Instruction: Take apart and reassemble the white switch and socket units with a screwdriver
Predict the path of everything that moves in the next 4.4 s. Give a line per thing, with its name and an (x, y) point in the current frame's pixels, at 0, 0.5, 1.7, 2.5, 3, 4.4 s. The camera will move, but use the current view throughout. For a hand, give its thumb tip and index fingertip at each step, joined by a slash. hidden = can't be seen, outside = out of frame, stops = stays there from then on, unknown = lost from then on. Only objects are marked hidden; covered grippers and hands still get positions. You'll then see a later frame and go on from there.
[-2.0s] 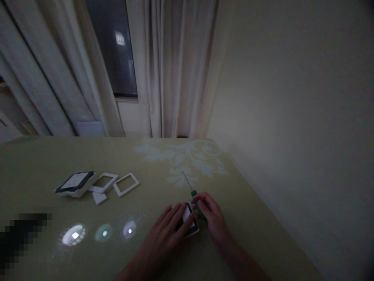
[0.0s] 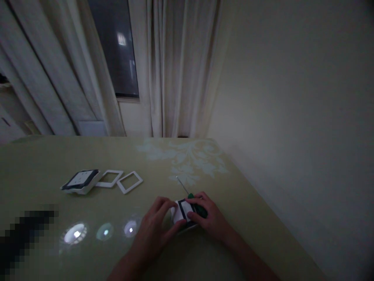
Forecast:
green-handled screwdriver: (192, 198) (191, 198) (190, 199) (191, 198) (190, 197) (200, 195)
white switch unit: (183, 215) (183, 217) (184, 214) (183, 215) (182, 216) (176, 211)
small white rocker button: (177, 213) (179, 216) (179, 212) (178, 214) (177, 213) (170, 210)
left hand: (179, 216)/(177, 207) (181, 224)/(179, 211) (177, 223)/(182, 213) (174, 227)/(180, 214) (176, 218)/(179, 203) (145, 194)/(144, 184)
right hand: (187, 214)/(184, 200) (185, 223)/(183, 201) (185, 226)/(184, 201) (187, 218)/(184, 201) (186, 222)/(183, 201) (203, 201)/(196, 190)

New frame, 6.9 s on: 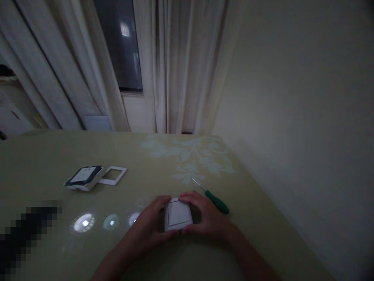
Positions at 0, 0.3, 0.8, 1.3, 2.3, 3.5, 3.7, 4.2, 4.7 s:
white square cover frame: (178, 214) (178, 214) (179, 216) (178, 215) (198, 210) (181, 216) stops
left hand: (175, 229)/(174, 200) (175, 230)/(174, 200) (176, 231)/(175, 202) (168, 234)/(171, 198) (198, 231)/(179, 196) (175, 236)/(178, 203) (173, 233)/(177, 202) stops
right hand: (181, 239)/(177, 200) (180, 238)/(179, 196) (181, 239)/(180, 198) (191, 214)/(191, 189) (210, 210)/(197, 190) (184, 235)/(185, 197) (185, 244)/(185, 198) (185, 242)/(185, 200) (185, 245)/(186, 202)

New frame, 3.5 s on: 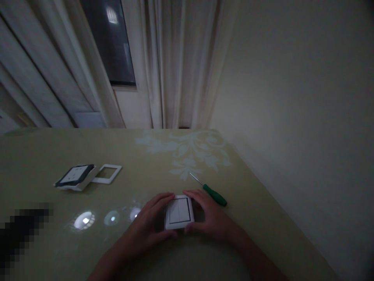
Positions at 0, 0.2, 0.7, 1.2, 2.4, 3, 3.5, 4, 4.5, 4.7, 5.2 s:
green-handled screwdriver: (208, 189) (208, 189) (208, 189) (208, 189) (209, 188) (228, 171) (192, 193) (200, 189) stops
white switch unit: (179, 214) (178, 214) (178, 213) (178, 214) (178, 209) (208, 167) stops
small white rocker button: (174, 212) (174, 212) (174, 212) (174, 212) (173, 207) (205, 166) stops
white square cover frame: (179, 212) (178, 212) (178, 211) (178, 211) (179, 208) (209, 166) stops
black and white socket module: (75, 175) (75, 175) (75, 175) (75, 175) (75, 175) (75, 175) (75, 175) (96, 179) (157, 208) (160, 200) (156, 193)
white socket back box: (79, 183) (79, 183) (79, 183) (79, 183) (79, 183) (79, 183) (88, 187) (99, 191) (162, 235) (159, 229) (159, 229)
left hand: (173, 231)/(175, 198) (172, 228)/(174, 197) (169, 229)/(173, 196) (169, 230)/(174, 198) (171, 226)/(170, 189) (207, 178)/(197, 155) (97, 172)/(79, 167) (105, 187)/(92, 175) (156, 221)/(154, 196) (160, 209)/(158, 192) (148, 196)/(154, 193)
right hand: (183, 230)/(183, 192) (184, 238)/(183, 193) (183, 236)/(182, 195) (184, 239)/(184, 197) (209, 191)/(208, 185) (227, 173)/(223, 169) (194, 198)/(190, 194) (203, 192)/(199, 189) stops

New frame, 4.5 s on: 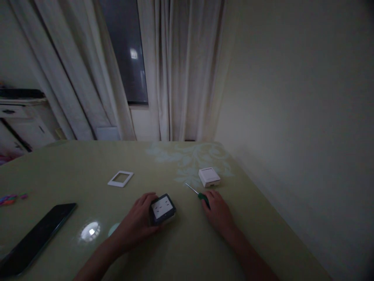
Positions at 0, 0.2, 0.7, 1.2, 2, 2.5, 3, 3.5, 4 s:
black and white socket module: (162, 208) (165, 201) (162, 193) (175, 199) (174, 204) (174, 202) (179, 200) (195, 187) (180, 204)
white socket back box: (165, 219) (163, 210) (163, 210) (163, 210) (163, 210) (163, 210) (163, 210) (163, 210) (170, 216)
left hand: (160, 223)/(160, 199) (164, 211)/(163, 197) (155, 197)/(160, 197) (166, 206)/(169, 201) (168, 205)/(169, 199) (169, 205)/(169, 200) (171, 209)/(173, 205) (150, 198)/(153, 196) (162, 224)/(166, 206)
right hand: (204, 199)/(201, 197) (204, 199)/(201, 198) (202, 200)/(199, 196) (181, 207)/(178, 209) (182, 212)/(183, 214) (183, 206)/(183, 207) (188, 201)/(186, 200) (202, 191)/(203, 188) (194, 209)/(188, 205)

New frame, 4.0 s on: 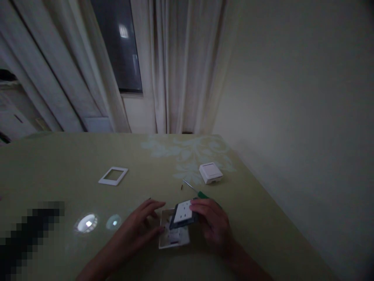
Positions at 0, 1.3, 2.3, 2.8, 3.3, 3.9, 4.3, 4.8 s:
black and white socket module: (184, 213) (174, 226) (179, 225) (178, 227) (178, 220) (185, 211) (185, 215) (186, 220)
white socket back box: (174, 233) (168, 240) (172, 236) (172, 232) stops
left hand: (161, 227)/(166, 207) (160, 250)/(168, 211) (166, 245)/(172, 208) (147, 200)/(152, 201) (145, 203)/(151, 204) (158, 207)/(165, 212) (167, 218)/(175, 211) (169, 222)/(174, 220)
right hand: (198, 211)/(190, 208) (183, 247)/(180, 215) (189, 250)/(180, 207) (186, 253)/(179, 211) (184, 225)/(179, 214) (200, 198)/(202, 218) (198, 201)/(199, 220) (202, 206)/(195, 219)

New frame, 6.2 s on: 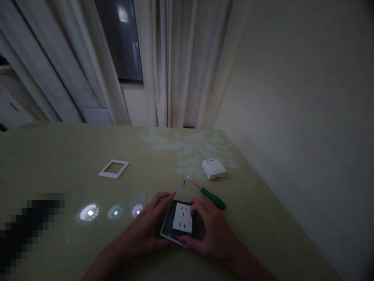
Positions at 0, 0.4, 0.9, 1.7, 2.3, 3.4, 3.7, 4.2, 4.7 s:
green-handled screwdriver: (206, 193) (206, 193) (206, 193) (206, 193) (206, 193) (206, 193) (206, 193) (217, 183) (221, 199)
black and white socket module: (181, 219) (182, 221) (183, 221) (182, 224) (182, 224) (182, 232) (184, 221) (185, 220) (185, 218)
white socket back box: (176, 231) (182, 233) (184, 235) (184, 235) (184, 235) (185, 238) (186, 234) stops
left hand: (172, 242)/(175, 195) (179, 240)/(175, 195) (180, 245)/(174, 194) (165, 210)/(164, 212) (169, 219)/(167, 203) (175, 243)/(178, 205) (172, 227)/(176, 212) (174, 216)/(176, 215) (177, 236)/(179, 205)
right hand: (183, 241)/(190, 217) (181, 249)/(188, 219) (188, 245)/(189, 213) (168, 209)/(163, 204) (170, 205)/(163, 206) unknown

